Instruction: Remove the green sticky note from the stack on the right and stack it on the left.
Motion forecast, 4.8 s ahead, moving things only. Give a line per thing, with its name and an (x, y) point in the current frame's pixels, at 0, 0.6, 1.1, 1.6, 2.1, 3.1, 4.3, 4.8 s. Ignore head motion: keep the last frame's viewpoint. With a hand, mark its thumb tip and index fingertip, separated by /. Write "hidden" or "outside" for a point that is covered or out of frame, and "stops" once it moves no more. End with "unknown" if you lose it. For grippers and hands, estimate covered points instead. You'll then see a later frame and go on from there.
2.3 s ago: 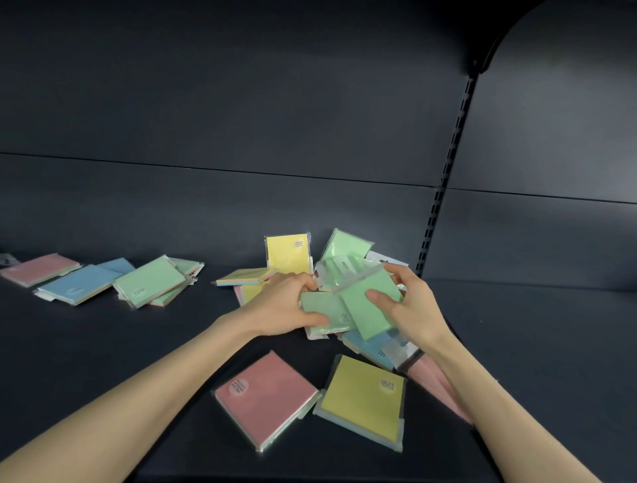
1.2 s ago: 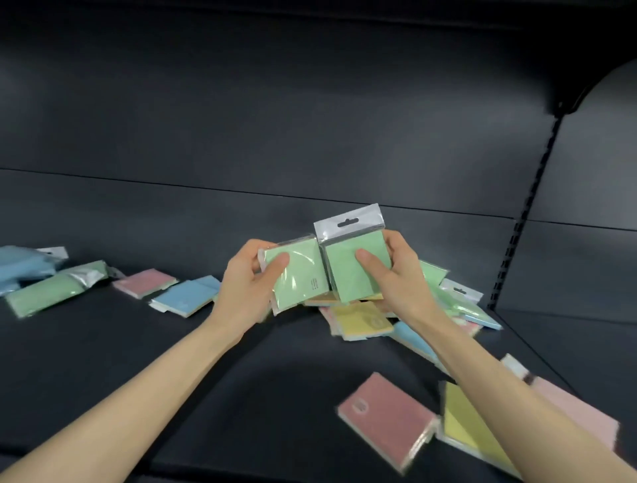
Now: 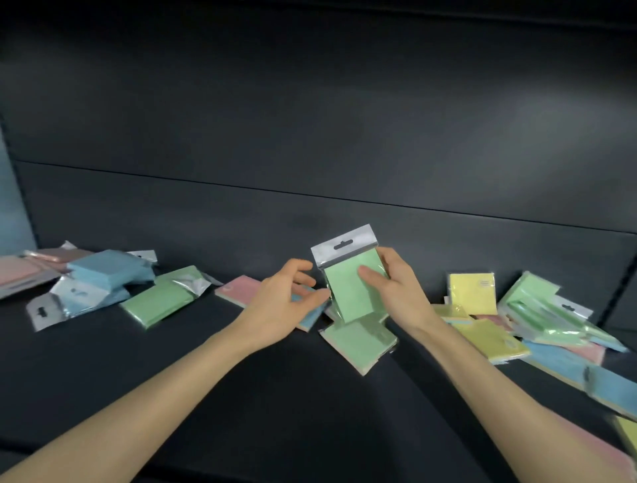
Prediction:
green sticky note pack with hang tab: (354, 282) (178, 278) (137, 316) stops
pink square sticky note pad: (566, 454) (566, 454) (566, 454) (566, 454) (566, 454) (566, 454) (599, 448) (399, 383)
yellow square sticky note pad: (628, 434) (628, 434) (628, 434) (628, 434) (628, 434) (628, 434) outside (480, 363)
left hand: (329, 289)/(315, 263) (161, 267)/(160, 250) (122, 299)/(129, 284) (164, 269)/(189, 238) (354, 361)/(370, 309) (608, 422)/(572, 372) (636, 448)/(562, 410) (397, 372)/(361, 333)
right hand: (360, 265)/(359, 253) (196, 265)/(203, 249) (154, 302)/(163, 269) (211, 276)/(226, 254) (417, 375)/(423, 337) (618, 393)/(601, 364) outside (487, 339)/(505, 317)

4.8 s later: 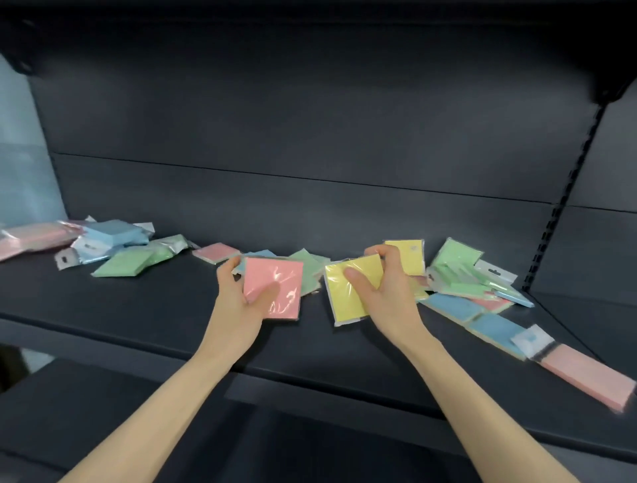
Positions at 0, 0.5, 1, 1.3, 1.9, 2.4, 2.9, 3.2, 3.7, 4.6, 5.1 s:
pink square sticky note pad: (273, 289) (201, 257) (196, 254) (203, 258) stops
yellow square sticky note pad: (353, 289) (250, 251) (240, 233) (241, 230) (275, 235) (365, 251) (377, 267) (372, 266) (351, 257) (351, 268) (351, 268)
yellow square sticky note pad: (369, 271) (369, 271) (369, 271) (369, 271) (369, 271) (366, 263) (363, 255) (361, 251) (367, 262) hidden hidden
yellow square sticky note pad: (399, 290) (399, 290) (399, 290) (399, 290) (399, 290) (399, 290) (399, 290) (399, 290) (399, 290) (399, 290) (426, 322)
pink square sticky note pad: hidden hidden hidden hidden hidden hidden (373, 287) (373, 287) (373, 287) (386, 301) (394, 302)
left hand: (275, 283)/(252, 257) (199, 249)/(196, 241) (196, 242)/(200, 231) (207, 247)/(211, 239) (257, 236)/(267, 221) (351, 246)/(350, 238) (376, 263)/(365, 255) (370, 263)/(360, 235) (348, 250)/(346, 235) (384, 300)/(389, 279) (388, 301)/(389, 288)
right hand: (348, 266)/(365, 251) (249, 233)/(268, 219) (237, 219)/(251, 206) (239, 217)/(253, 204) (286, 221)/(288, 206) (374, 242)/(378, 222) (377, 256)/(385, 248) (371, 258)/(378, 246) (364, 283)/(382, 280) (390, 291)/(404, 287) (417, 320)/(420, 289)

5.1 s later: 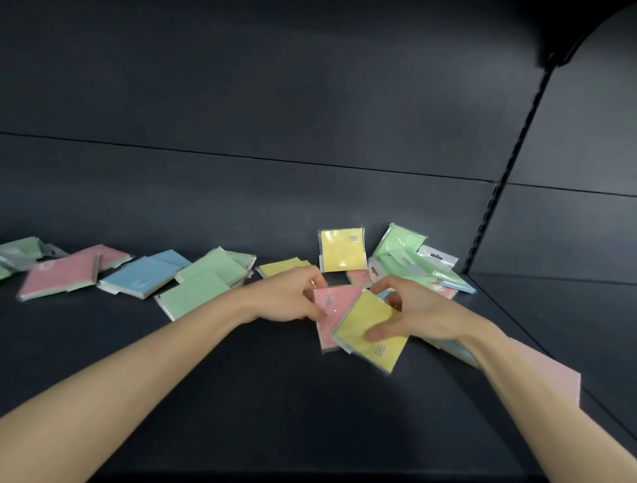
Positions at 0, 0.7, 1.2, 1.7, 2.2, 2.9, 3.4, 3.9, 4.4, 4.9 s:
yellow square sticky note pad: (372, 331) (239, 263) (89, 267) (120, 257) (251, 264) (292, 273) (297, 283) stops
pink square sticky note pad: (334, 311) (156, 273) outside (33, 294) stops
pink square sticky note pad: hidden (331, 310) (331, 310) (331, 310) (331, 310) (331, 310) (342, 308) (360, 293) (350, 258) (323, 280)
yellow square sticky note pad: (342, 249) (342, 249) (342, 249) (342, 249) (342, 249) (342, 249) (342, 249) (342, 252) (297, 246) (295, 325)
left hand: (327, 314)/(328, 296) (126, 254)/(130, 244) outside (32, 252)/(45, 230) (234, 258)/(241, 241) (287, 263)/(281, 250) (324, 250)/(323, 227) (339, 244)/(331, 232) (295, 231)/(284, 226) (286, 295)/(279, 269)
right hand: (362, 338)/(365, 294) (229, 249)/(240, 241) (70, 251)/(90, 246) (108, 239)/(125, 235) (263, 255)/(259, 242) (308, 277)/(308, 252) (328, 317)/(332, 281) (344, 299)/(363, 279) (343, 252)/(353, 247) (323, 263)/(331, 262)

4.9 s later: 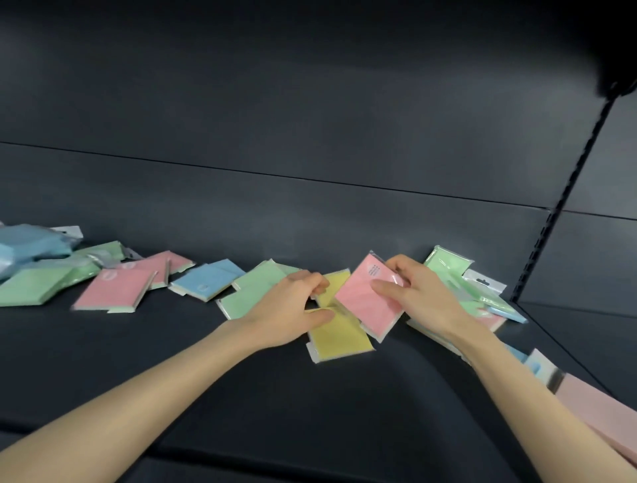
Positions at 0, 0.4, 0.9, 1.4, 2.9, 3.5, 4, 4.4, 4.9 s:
pink square sticky note pad: (373, 296) (262, 274) (99, 287) (93, 301) hidden hidden (102, 303) stops
green sticky note pack with hang tab: (448, 263) (448, 263) (448, 263) (448, 263) (448, 263) (449, 259) (424, 243) (294, 293) (117, 283)
green sticky note pack with hang tab: (476, 294) (476, 294) (476, 294) (476, 294) (476, 294) (471, 283) (468, 259) (355, 268) (181, 235)
left hand: (335, 307)/(328, 283) (240, 276)/(248, 256) (60, 281)/(66, 263) (87, 274)/(112, 250) (442, 276)/(431, 250) (444, 249)/(433, 254) (415, 220)/(415, 235) (277, 265)/(280, 260) (105, 259)/(100, 237)
right hand: (372, 280)/(379, 280) (270, 260)/(265, 258) (109, 282)/(118, 266) (133, 279)/(145, 262) (470, 280)/(479, 271) (469, 287)/(486, 269) (468, 253)/(483, 241) (354, 254)/(376, 251) (164, 216)/(199, 217)

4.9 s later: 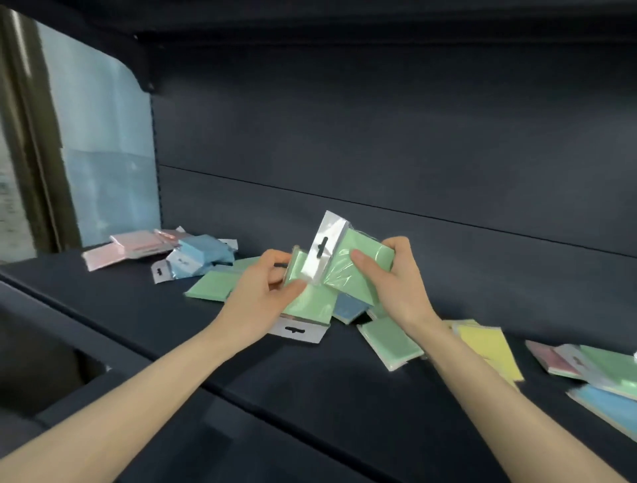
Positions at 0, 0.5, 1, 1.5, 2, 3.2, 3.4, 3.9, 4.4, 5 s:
green sticky note pack with hang tab: (309, 298) (207, 257) (237, 271) (226, 276) stops
green sticky note pack with hang tab: (353, 264) (249, 232) (266, 239) (252, 261) hidden hidden hidden hidden hidden (260, 261)
green sticky note pack with hang tab: (609, 364) (609, 364) (609, 364) (609, 364) (609, 364) (619, 368) (615, 371) (633, 355) outside (542, 290)
green square sticky note pad: (628, 389) (628, 389) (628, 389) (628, 389) (628, 389) (628, 389) (628, 389) (624, 383) outside (501, 309)
left hand: (307, 277)/(303, 259) (203, 239)/(208, 233) (226, 257)/(230, 238) (224, 252)/(231, 247) (299, 231)/(314, 209) (604, 354)/(598, 325) (616, 370)/(589, 329) (631, 388)/(582, 340) outside/(630, 352) (493, 290)/(490, 290)
right hand: (353, 247)/(374, 251) (256, 217)/(268, 216) (272, 240)/(282, 226) (254, 252)/(268, 245) (336, 240)/(350, 221) (636, 360)/outside (623, 366)/(612, 336) outside outside (584, 281)/(587, 273)

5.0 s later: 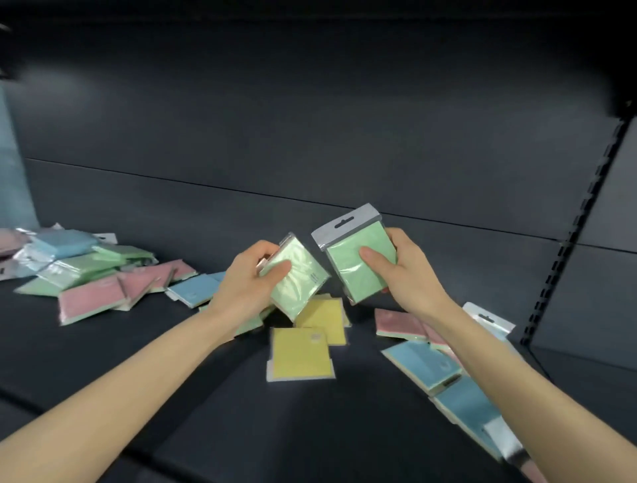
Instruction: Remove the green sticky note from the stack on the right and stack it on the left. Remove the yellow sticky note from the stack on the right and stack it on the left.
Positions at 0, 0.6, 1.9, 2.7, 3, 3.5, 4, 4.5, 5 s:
green sticky note pack with hang tab: (359, 258) (246, 281) (97, 260) (97, 253) stops
green square sticky note pad: (295, 277) (227, 316) (236, 312) stops
pink square sticky note pad: (436, 334) (436, 334) (436, 334) (436, 334) (436, 334) (436, 334) (442, 329) (449, 334) (454, 329)
left hand: (288, 259)/(289, 260) (210, 316)/(218, 300) (59, 253)/(75, 245) (121, 228)/(148, 199) (197, 291)/(226, 254) (345, 306)/(362, 278) (410, 322)/(407, 298) (416, 333)/(390, 307) (421, 333)/(395, 296)
right hand: (363, 245)/(366, 237) (255, 268)/(260, 259) (103, 250)/(107, 243) (174, 242)/(193, 220) (258, 301)/(277, 273) (395, 318)/(405, 301) (440, 329)/(448, 309) (439, 338)/(441, 316) (441, 337)/(453, 310)

